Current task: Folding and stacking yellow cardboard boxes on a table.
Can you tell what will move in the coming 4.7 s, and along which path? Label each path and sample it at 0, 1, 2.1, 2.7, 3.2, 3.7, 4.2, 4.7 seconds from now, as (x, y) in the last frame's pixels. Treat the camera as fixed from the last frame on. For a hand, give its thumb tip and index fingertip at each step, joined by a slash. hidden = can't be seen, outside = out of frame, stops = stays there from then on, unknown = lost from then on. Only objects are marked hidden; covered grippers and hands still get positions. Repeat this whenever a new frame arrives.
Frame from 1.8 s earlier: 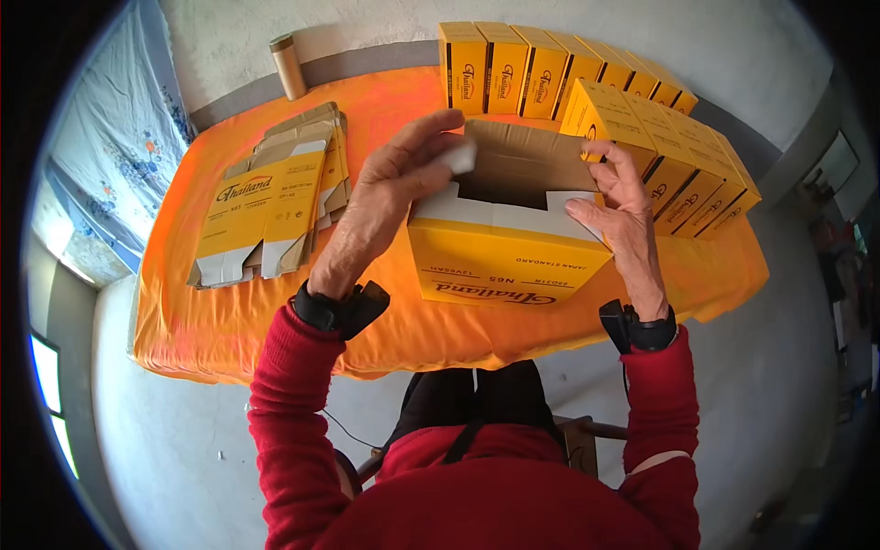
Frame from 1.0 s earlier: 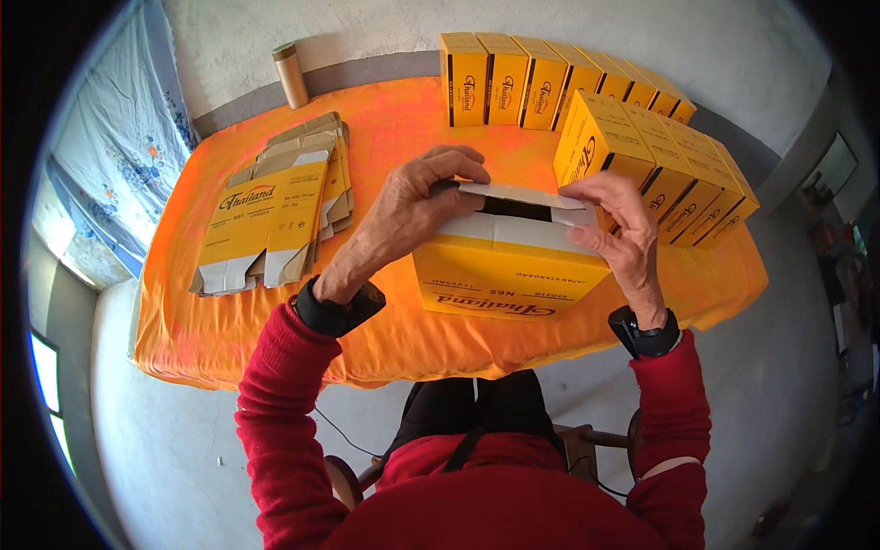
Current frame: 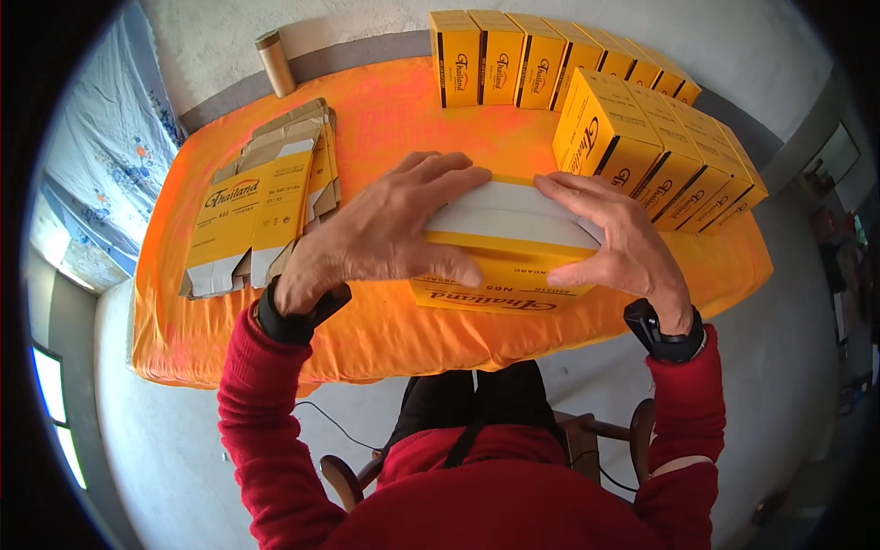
yellow Thailand battery cardboard box: (503, 247) (510, 185) (561, 126) (574, 133) (566, 131) (558, 136) (570, 151) (570, 151)
left hand: (471, 267)/(482, 182) (499, 270)/(454, 188) (544, 197)/(540, 178) (557, 199)/(554, 187) (551, 197)/(547, 184) (547, 205)/(534, 153) (331, 260)/(326, 240) (209, 236)/(204, 252)
right hand: (554, 272)/(547, 190) (524, 255)/(574, 192) (763, 221)/(752, 217) (736, 212)/(733, 218) (703, 215)/(699, 218) (677, 210)/(666, 221) (594, 275)/(586, 288) (463, 290)/(454, 286)

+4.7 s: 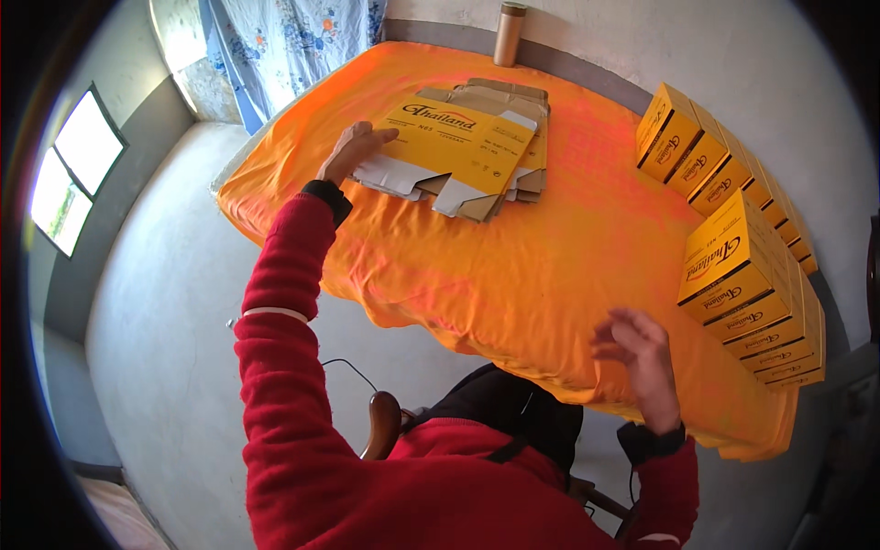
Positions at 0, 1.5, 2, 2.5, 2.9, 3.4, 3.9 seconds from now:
yellow Thailand battery cardboard box: (451, 143) (595, 237) (625, 334) (596, 398) (581, 420) stops
left hand: (395, 135)/(375, 144) (519, 237)/(502, 173) (569, 317)/(579, 235) (567, 357)/(590, 309) (555, 375)/(569, 344) (562, 376)/(573, 346) (572, 332)/(581, 330)
right hand: (624, 324)/(612, 317) (670, 303)/(674, 258) (679, 375)/(709, 317) (658, 423)/(673, 377) (685, 420)/(682, 394) (678, 419)/(664, 397) (670, 417)/(663, 396)

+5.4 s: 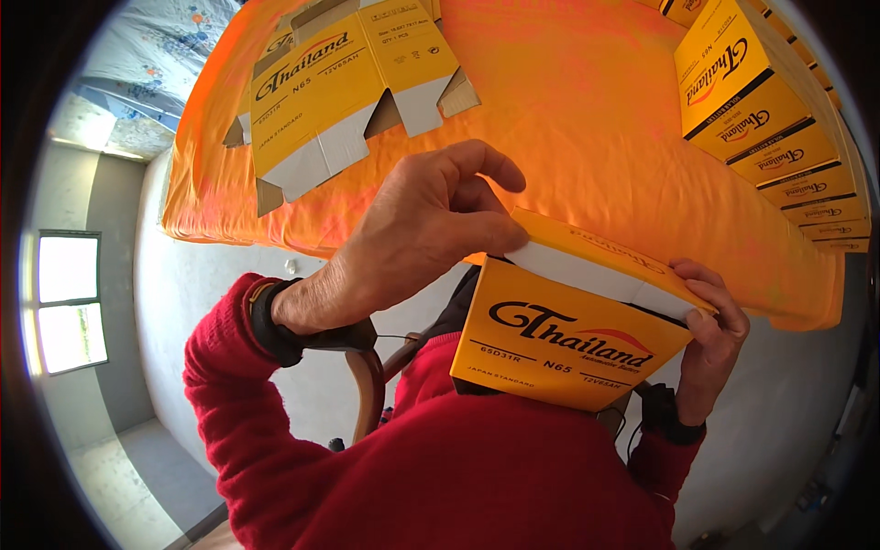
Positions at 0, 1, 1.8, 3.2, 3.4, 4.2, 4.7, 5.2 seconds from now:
left hand: (507, 237)/(509, 187) (516, 298)/(504, 248) (499, 251)/(483, 258) (496, 275)/(518, 252) (502, 277)/(524, 253) (532, 264)/(552, 242) (547, 250)/(554, 233) (514, 296)/(520, 238)
right hand: (692, 322)/(688, 283) (672, 342)/(682, 284) (659, 334)/(679, 290) (645, 302)/(644, 267) (646, 300)/(645, 266) (646, 295)/(642, 260) (645, 283)/(638, 255) (632, 342)/(637, 270)

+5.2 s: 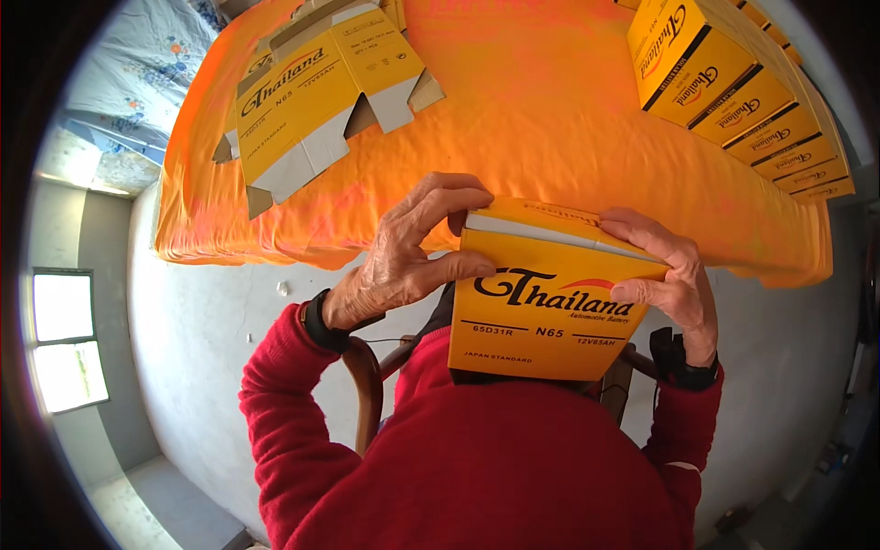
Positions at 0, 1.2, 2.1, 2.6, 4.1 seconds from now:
yellow Thailand battery cardboard box: (553, 296) (597, 155) (624, 118) (630, 117) (621, 121)
left hand: (492, 264)/(490, 208) (417, 66)/(471, 4) outside (578, 15)/outside (543, 50)/(563, 23)
right hand: (615, 299)/(609, 231) (698, 147)/(663, 140) (763, 155)/(748, 107) (733, 149)/(734, 110) (703, 121)/(687, 82)

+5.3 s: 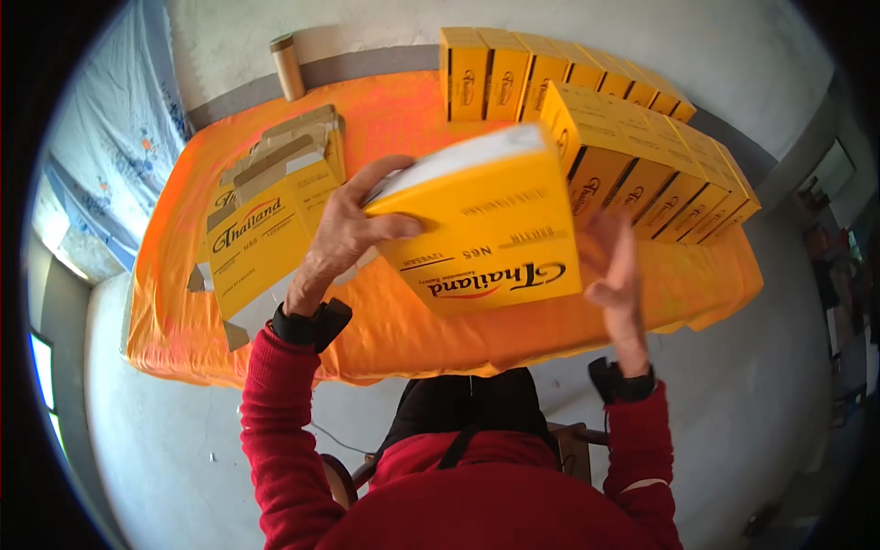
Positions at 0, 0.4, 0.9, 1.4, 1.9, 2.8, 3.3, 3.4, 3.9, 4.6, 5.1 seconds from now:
yellow Thailand battery cardboard box: (481, 227) (506, 182) (523, 149) (529, 147) (523, 148) (516, 187) stops
yellow Thailand battery cardboard box: (268, 236) (268, 236) (268, 236) (268, 236) (268, 236) (267, 250) (319, 297) (350, 306) (458, 344) (483, 372) (484, 381)
left hand: (420, 238)/(416, 173) (458, 221)/(423, 178) (506, 212)/(478, 153) (512, 210)/(488, 150) (500, 221)/(489, 170) (220, 288)/(214, 277) (224, 292)/(247, 264) (238, 297)/(269, 266) (354, 350)/(349, 263) (404, 344)/(403, 311) (415, 336)/(415, 297)
right hand: (582, 286)/(604, 208) (522, 238)/(570, 184) (565, 229)/(604, 200) (555, 227)/(564, 203) (538, 229)/(539, 213) (359, 213)/(368, 198) (450, 315)/(453, 258) (471, 326)/(479, 269) (528, 344)/(556, 237) (600, 345)/(582, 293) (589, 348)/(571, 322)

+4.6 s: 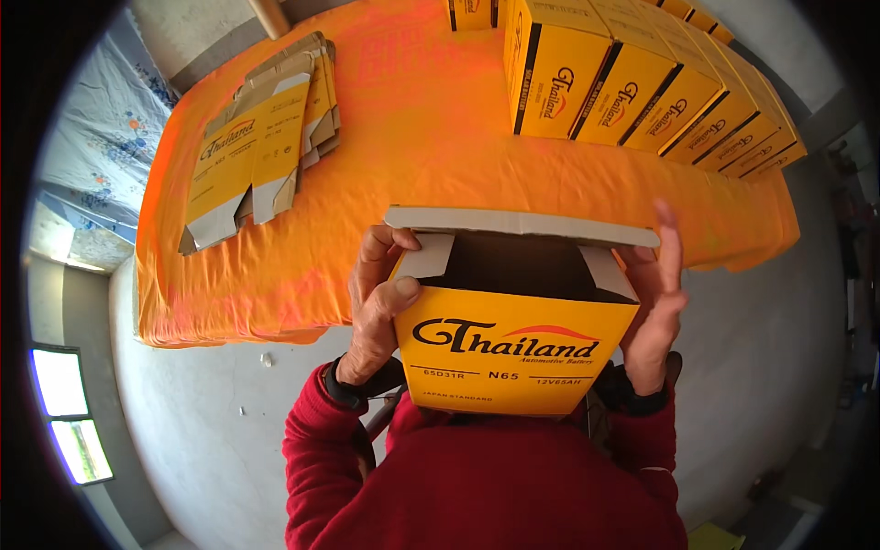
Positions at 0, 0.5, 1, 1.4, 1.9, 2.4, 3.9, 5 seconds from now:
yellow Thailand battery cardboard box: (509, 330) (514, 338) (516, 339) (522, 332) (508, 271) (487, 199) (475, 168) (462, 164)
left hand: (410, 286)/(410, 243) (424, 274)/(425, 224) (424, 286)/(441, 260) (431, 292)/(444, 272) (398, 170)/(418, 158) (317, 140)/(322, 106) (340, 114)/(365, 49) (357, 83)/(367, 29)
right hand: (657, 296)/(632, 224) (638, 293)/(617, 258) (639, 315)/(615, 279) (612, 326)/(607, 283) (595, 206)/(584, 172) (612, 169)/(570, 133) (591, 136)/(580, 92) (562, 108)/(530, 22)

